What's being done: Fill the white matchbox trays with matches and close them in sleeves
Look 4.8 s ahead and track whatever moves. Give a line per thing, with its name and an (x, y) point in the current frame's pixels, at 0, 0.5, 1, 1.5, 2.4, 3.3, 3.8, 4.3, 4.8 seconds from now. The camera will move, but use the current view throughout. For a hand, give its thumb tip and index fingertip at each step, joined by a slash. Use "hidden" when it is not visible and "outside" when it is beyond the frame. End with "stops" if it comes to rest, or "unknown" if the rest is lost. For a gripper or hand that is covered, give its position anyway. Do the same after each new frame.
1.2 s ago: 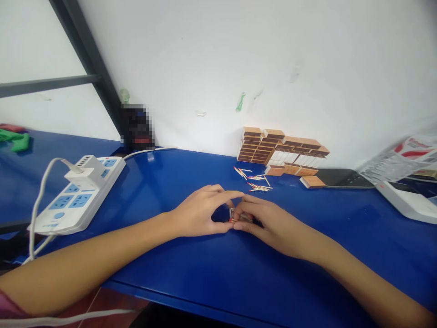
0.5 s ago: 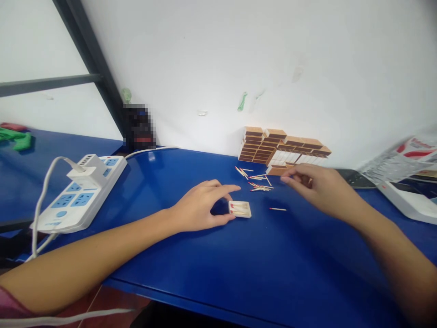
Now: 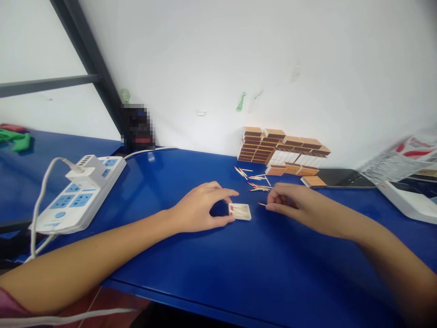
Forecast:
red-tipped wooden match: (265, 205) (257, 189) hidden hidden hidden hidden hidden hidden hidden
small bunch of red-tipped matches: (259, 188) (259, 188) (256, 190) (255, 194) (241, 211) (242, 214) (240, 209) (241, 211) (237, 209)
right hand: (264, 205)/(271, 212) (257, 188)/(261, 185) (256, 191)/(262, 191) (263, 191)/(267, 198) (248, 208)/(250, 213) (244, 209)/(246, 215) (260, 202)/(266, 208) (266, 186)/(269, 192) (257, 189)/(263, 196)

